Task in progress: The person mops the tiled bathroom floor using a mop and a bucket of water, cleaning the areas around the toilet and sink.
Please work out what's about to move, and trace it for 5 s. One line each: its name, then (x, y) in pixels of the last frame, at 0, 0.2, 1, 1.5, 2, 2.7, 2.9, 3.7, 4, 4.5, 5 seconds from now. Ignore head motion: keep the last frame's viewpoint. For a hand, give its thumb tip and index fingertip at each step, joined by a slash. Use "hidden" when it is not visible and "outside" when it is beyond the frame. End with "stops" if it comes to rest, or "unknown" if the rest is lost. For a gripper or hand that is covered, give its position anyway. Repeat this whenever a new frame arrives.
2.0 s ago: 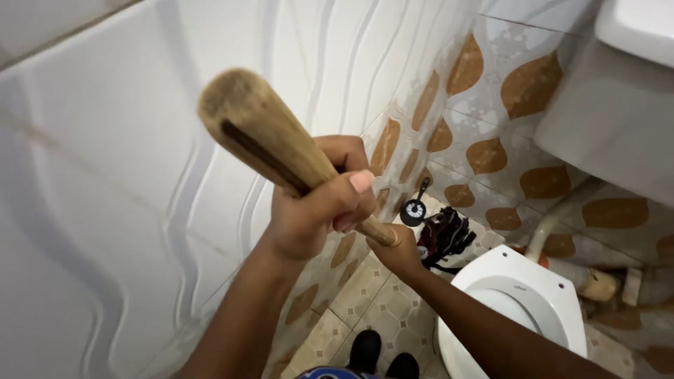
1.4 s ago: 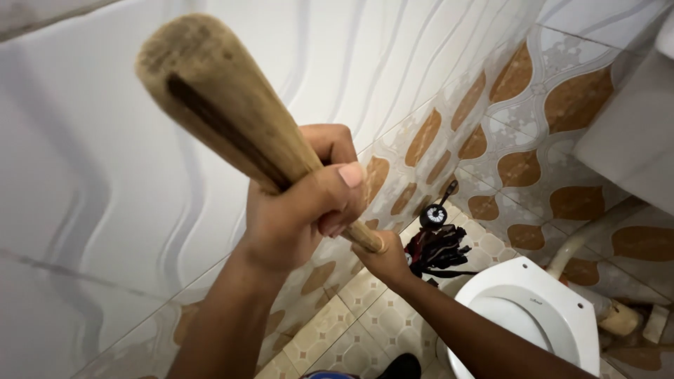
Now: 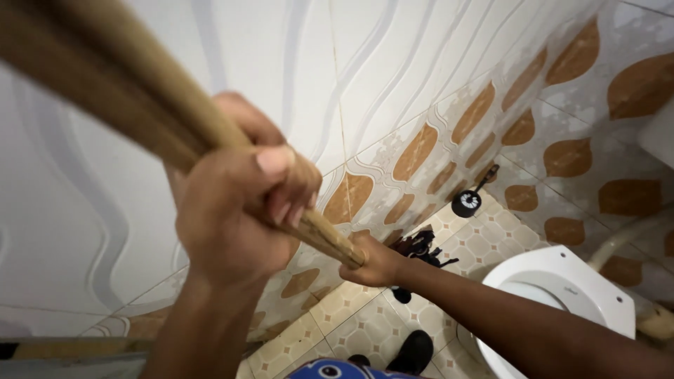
wooden-handled mop with dark strips: (337, 244) (369, 245) (524, 240) (459, 228) (372, 228) (308, 257) (328, 271) (401, 304) (429, 320) (493, 363) (515, 344)
left hand: (269, 155)/(263, 167) (332, 170)/(323, 182) (533, 213)/(520, 203) (449, 167)/(442, 174) (341, 150)/(332, 170) (207, 117)/(195, 149) (232, 132)/(226, 146) (344, 186)/(338, 197) (383, 220)/(375, 234) (466, 289)/(463, 289) (528, 260)/(521, 267)
right hand: (346, 271)/(357, 269) (373, 274)/(381, 271) (511, 266)/(515, 264) (448, 249)/(454, 249) (372, 250)/(380, 252) (319, 280)/(335, 278) (341, 296)/(355, 299) (395, 326)/(409, 329) (426, 343)/(436, 351) (480, 374)/(481, 374) (495, 357)/(498, 366)

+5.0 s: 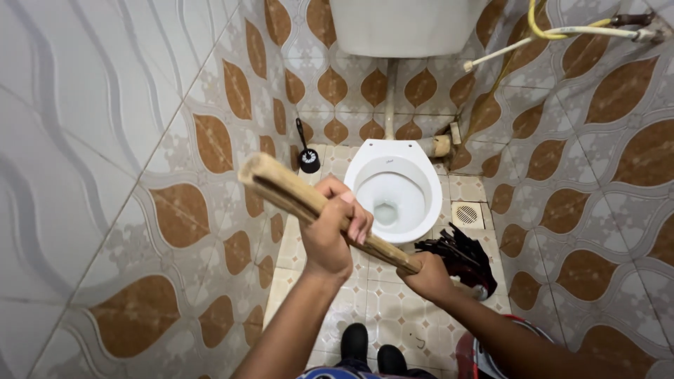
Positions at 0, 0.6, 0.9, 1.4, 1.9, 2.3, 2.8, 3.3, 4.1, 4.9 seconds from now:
wooden-handled mop with dark strips: (395, 256) (411, 208) (427, 174) (496, 140) (493, 57) (513, 53) (463, 95) (429, 120) (433, 171) (449, 124)
left hand: (346, 199)/(346, 208) (394, 119)/(375, 132) (441, 83)/(416, 89) (535, 128)/(525, 110) (531, 50)/(520, 44) (561, 36)/(561, 6) outside outside (392, 131)/(390, 132) (436, 75)/(423, 76)
right hand: (398, 270)/(405, 274) (405, 231)/(408, 235) (412, 198)/(418, 202) (453, 140)/(451, 145) (478, 79)/(466, 82) (505, 62)/(493, 70) (432, 140)/(441, 144) (414, 167)/(421, 165) (441, 201)/(443, 200) (449, 155)/(455, 153)

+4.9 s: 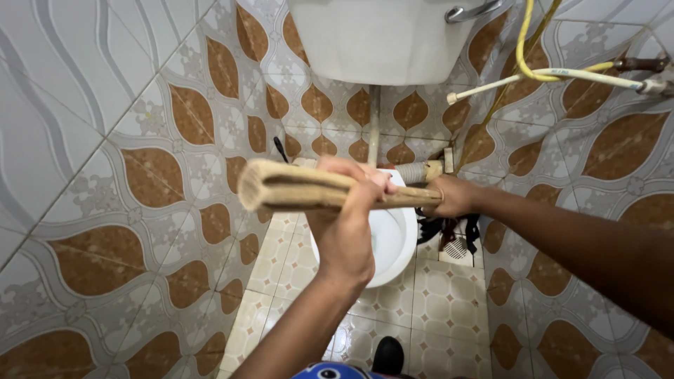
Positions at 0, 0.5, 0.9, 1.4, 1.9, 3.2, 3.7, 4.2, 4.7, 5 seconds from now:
wooden-handled mop with dark strips: (419, 197) (422, 227) (412, 230) (361, 282) (274, 300) (394, 340) (417, 353) (332, 369) (228, 366) (194, 361)
left hand: (380, 178)/(363, 179) (393, 188)/(385, 201) (381, 155)/(369, 176) (275, 193)/(267, 223) (101, 200)/(98, 240) (317, 365)/(305, 372) (374, 368)/(368, 378) (212, 340)/(209, 360) outside outside
right hand: (429, 213)/(436, 210) (418, 235)/(424, 234) (409, 241)/(415, 241) (373, 281)/(380, 282) (310, 291)/(317, 298) (401, 324)/(402, 315) (411, 322)/(414, 317) (350, 337)/(356, 342) (272, 320)/(278, 324) (248, 326)/(262, 336)

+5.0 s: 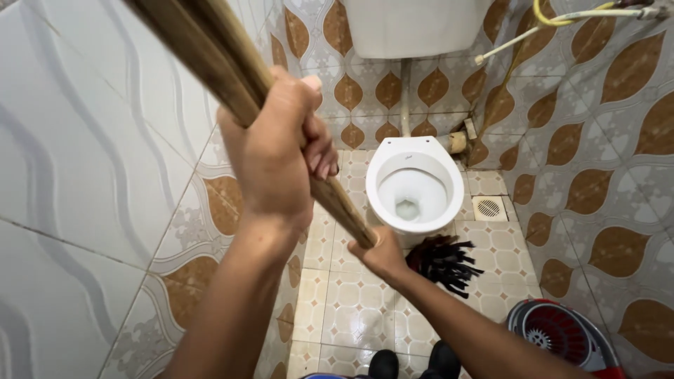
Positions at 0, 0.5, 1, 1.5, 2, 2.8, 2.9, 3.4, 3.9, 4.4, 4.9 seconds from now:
wooden-handled mop with dark strips: (353, 221) (378, 258) (492, 226) (477, 226) (404, 236) (313, 277) (320, 278) (349, 294) (445, 270) (417, 317) outside
left hand: (311, 88)/(305, 120) (283, 189)/(283, 214) (466, 192)/(462, 196) (475, 129)/(460, 154) (378, 131)/(360, 157) (187, 149)/(196, 196) (202, 150)/(214, 193) (200, 247)/(218, 270) (386, 258)/(387, 265) (353, 301)/(355, 320) outside
right hand: (351, 245)/(363, 253) (386, 279)/(393, 283) (476, 243)/(478, 241) (462, 239)/(465, 242) (396, 246)/(400, 251) (323, 294)/(334, 298) (328, 298)/(340, 301) (358, 309)/(368, 306) (453, 279)/(456, 273) (416, 314)/(420, 309) outside

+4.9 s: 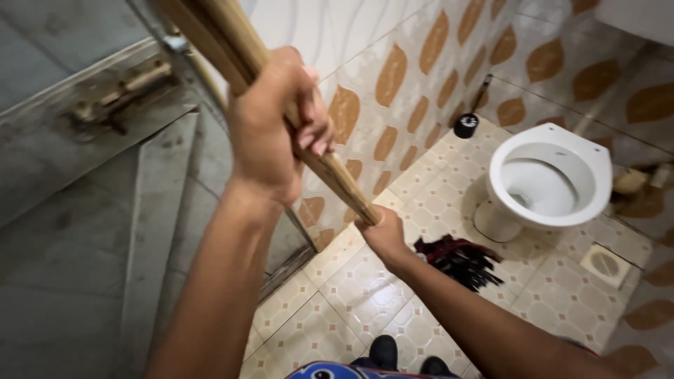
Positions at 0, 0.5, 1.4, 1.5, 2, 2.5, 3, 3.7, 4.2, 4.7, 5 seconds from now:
wooden-handled mop with dark strips: (358, 202) (324, 245) (508, 270) (525, 268) (540, 266) (394, 246) (282, 230) (376, 120) (422, 113) (411, 102) (400, 104)
left hand: (306, 67)/(299, 107) (208, 136)/(217, 173) (486, 249)/(481, 256) (508, 257)/(506, 258) (547, 241)/(543, 253) (351, 196)/(342, 214) (195, 204)/(188, 225) (393, 104)/(381, 100) (425, 56)/(417, 64) (395, 25)/(396, 35) outside
right hand: (357, 221)/(360, 223) (331, 264)/(338, 264) (507, 283)/(508, 276) (525, 280)/(526, 270) (521, 274)/(530, 268) (392, 260)/(397, 263) (296, 232)/(295, 232) (389, 127)/(393, 105) (417, 132)/(422, 137) (402, 131)/(404, 130) (387, 143)/(394, 145)

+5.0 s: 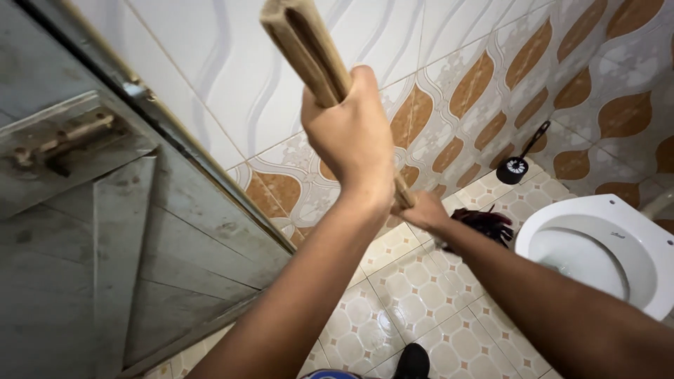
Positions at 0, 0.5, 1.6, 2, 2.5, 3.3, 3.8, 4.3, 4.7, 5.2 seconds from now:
wooden-handled mop with dark strips: (402, 192) (371, 266) outside outside (183, 377) outside outside outside outside outside
left hand: (363, 80)/(358, 96) (295, 127)/(293, 156) (300, 327)/(287, 339) (210, 328)/(191, 341) outside outside outside (280, 361)/outside outside (212, 366)/(195, 378)
right hand: (392, 211)/(402, 212) (373, 283)/(390, 291) outside (345, 374)/(353, 378) (244, 326)/(257, 326) outside outside outside outside outside

